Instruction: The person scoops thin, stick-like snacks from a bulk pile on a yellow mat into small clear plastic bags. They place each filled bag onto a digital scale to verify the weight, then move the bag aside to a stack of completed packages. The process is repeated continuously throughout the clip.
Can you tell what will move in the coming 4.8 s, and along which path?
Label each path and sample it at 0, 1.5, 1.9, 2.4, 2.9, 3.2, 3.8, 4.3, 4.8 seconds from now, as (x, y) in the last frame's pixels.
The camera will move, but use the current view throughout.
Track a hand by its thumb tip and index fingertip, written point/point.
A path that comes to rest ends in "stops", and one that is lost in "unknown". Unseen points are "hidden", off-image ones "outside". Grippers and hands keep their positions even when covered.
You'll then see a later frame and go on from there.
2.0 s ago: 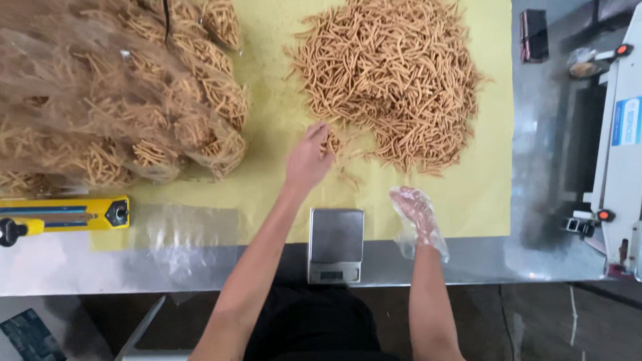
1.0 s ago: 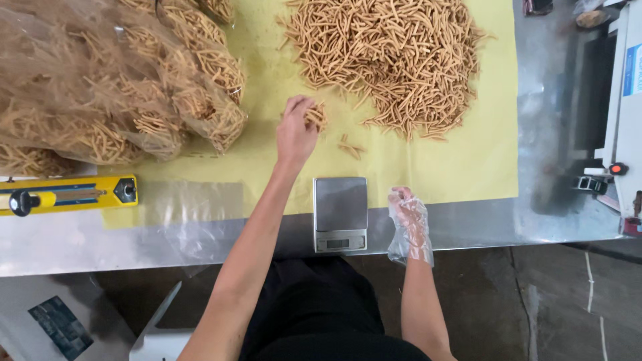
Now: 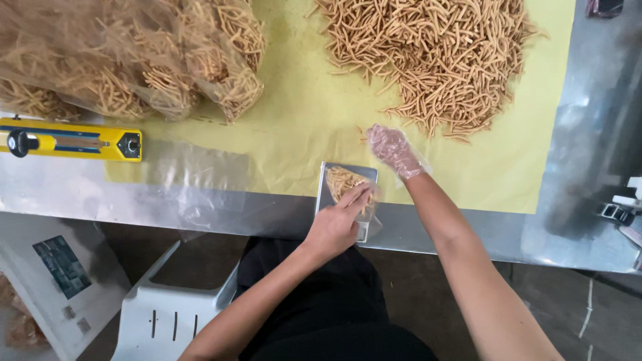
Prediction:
left hand: (353, 223)/(371, 190) (328, 206)/(344, 190) (310, 204)/(320, 185) (302, 202)/(307, 182) (330, 201)/(341, 184) (334, 203)/(347, 186) (276, 210)/(281, 192) (291, 211)/(298, 191) (329, 212)/(341, 192)
right hand: (375, 139)/(373, 136) (400, 223)/(399, 224) (416, 142)/(417, 143) (388, 126)/(387, 124) (434, 173)/(436, 176) (414, 211)/(421, 203) (353, 122)/(366, 118) (396, 148)/(394, 148) (411, 215)/(419, 211)

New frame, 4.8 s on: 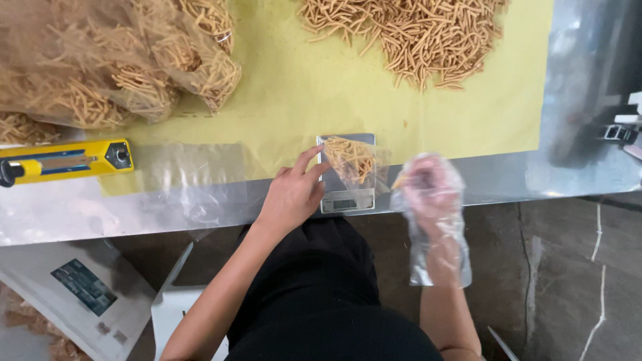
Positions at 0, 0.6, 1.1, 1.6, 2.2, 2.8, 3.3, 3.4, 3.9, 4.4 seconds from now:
clear plastic snack bag: (352, 161) (352, 161) (352, 161) (338, 152) outside outside stops
clear plastic snack bag: hidden hidden hidden hidden hidden hidden (202, 167) (212, 164) (217, 132) (293, 53)
left hand: (319, 186)/(328, 164) (272, 205)/(275, 182) (291, 185)/(297, 164) (352, 174)/(362, 158) outside (261, 147)/(244, 139) (245, 175)/(244, 173) (239, 174)/(240, 172) (232, 138)/(234, 139) (304, 33)/(297, 31)
right hand: (403, 176)/(410, 170) (398, 83)/(403, 86) (418, 145)/(414, 149) (409, 172)/(410, 170) (404, 146)/(405, 145) (388, 141)/(395, 138) (356, 150)/(359, 146) (373, 148)/(372, 153) (470, 116)/(453, 112) (443, 40)/(422, 25)

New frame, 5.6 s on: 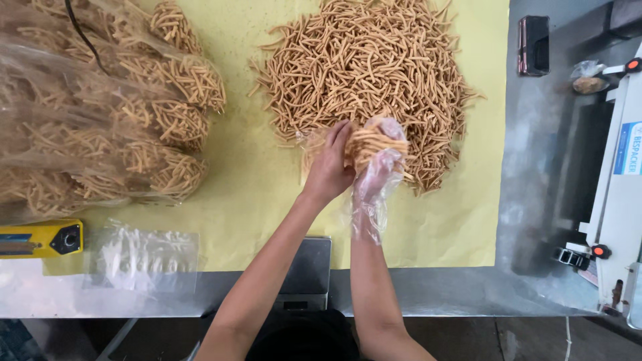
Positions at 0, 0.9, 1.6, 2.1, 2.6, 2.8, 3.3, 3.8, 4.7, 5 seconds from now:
clear plastic snack bag: (321, 152) (319, 143) (334, 141) (341, 155) (337, 165) (342, 161) (349, 162) (321, 190) (305, 304) (305, 315)
handful of snack sticks: (375, 145) (358, 136) (411, 130) hidden hidden hidden hidden hidden hidden hidden
handful of snack sticks: hidden hidden hidden hidden (434, 130) (421, 133) (363, 153) hidden hidden hidden
left hand: (349, 167)/(348, 124) (316, 175)/(316, 126) (339, 170)/(343, 123) (339, 170)/(332, 119) (321, 167)/(332, 144) (332, 169)/(345, 131) (342, 169)/(352, 130) (313, 191)/(314, 150) (307, 319)/(318, 273) (308, 335)/(317, 289)
right hand: (384, 148)/(386, 128) (361, 148)/(362, 131) (449, 132)/(439, 114) (431, 157)/(430, 134) (412, 156)/(415, 144) (411, 147)/(422, 138) (374, 170)/(381, 152) (416, 207)/(419, 198) (416, 192)/(417, 193) (418, 181)/(420, 183)

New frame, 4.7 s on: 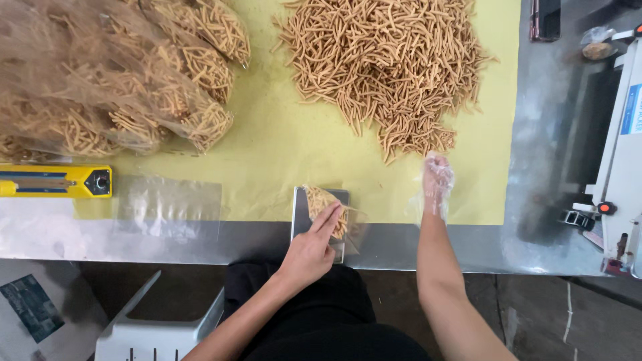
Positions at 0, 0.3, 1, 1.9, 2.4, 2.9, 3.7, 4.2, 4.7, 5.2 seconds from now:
clear plastic snack bag: (330, 213) (330, 221) (354, 232) (316, 249) (316, 249) (316, 249) (316, 249) (316, 249) (343, 192) (236, 79)
left hand: (326, 247)/(338, 205) (327, 261)/(337, 218) (333, 247)/(343, 219) (317, 250)/(329, 226) (304, 254)/(320, 235) (291, 250)/(301, 227) (307, 253)/(321, 229) (374, 246)/(385, 234) (340, 177)/(353, 149) (220, 65)/(211, 45)
right hand: (429, 155)/(429, 157) (431, 146)/(432, 148) (415, 166)/(414, 166) (400, 244)/(398, 248) (427, 216)/(429, 213) (330, 212)/(342, 213) (462, 165)/(470, 176) (434, 275)/(438, 290) (417, 256)/(426, 269) (408, 251)/(414, 260)

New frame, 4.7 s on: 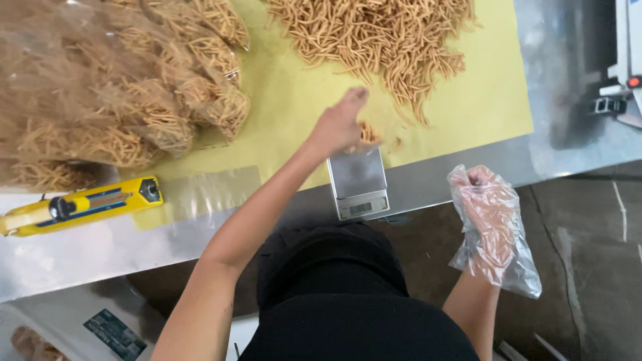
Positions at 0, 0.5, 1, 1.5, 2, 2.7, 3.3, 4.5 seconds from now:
clear plastic snack bag: (365, 134) (235, 56) stops
clear plastic snack bag: hidden hidden (211, 188) (209, 184) (208, 197) (280, 90) (325, 50) (345, 47)
left hand: (358, 124)/(364, 93) (217, 44)/(205, 27) (263, 204)/(245, 199) (243, 196)/(243, 195) (213, 197)/(215, 191) (298, 112)/(302, 91) (349, 68)/(346, 41) (371, 58)/(367, 21)
right hand: (454, 174)/(466, 185) (443, 173)/(451, 182) (421, 170)/(432, 176) (398, 162)/(409, 163) (423, 148)/(419, 150) (516, 22)/(500, 31) (447, 2)/(433, 15) outside

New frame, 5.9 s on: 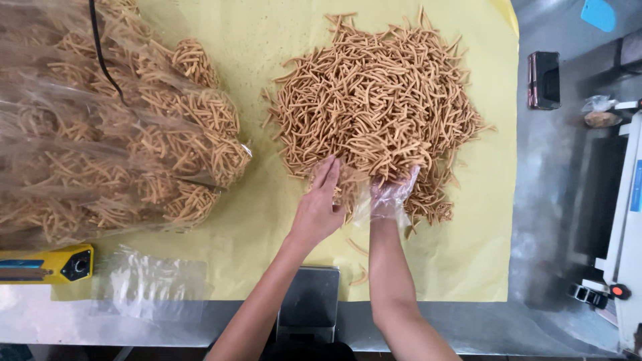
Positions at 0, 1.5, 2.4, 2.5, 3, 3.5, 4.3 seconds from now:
clear plastic snack bag: (339, 186) (331, 189) (340, 185) (335, 187) (341, 191) (335, 221) (319, 301)
handful of snack sticks: (386, 156) (359, 162) (388, 178) (395, 161) (393, 177) hidden hidden
left hand: (341, 204)/(334, 159) (328, 226)/(329, 174) (355, 204)/(351, 160) (350, 210)/(345, 163) (345, 211)/(336, 167) (334, 233)/(324, 192) (311, 339)/(337, 298)
right hand: (418, 162)/(406, 143) (377, 159)/(367, 157) (435, 173)/(421, 162) (452, 141)/(432, 144) (426, 154)/(408, 149) (390, 138)/(390, 134) (372, 259)/(381, 242)

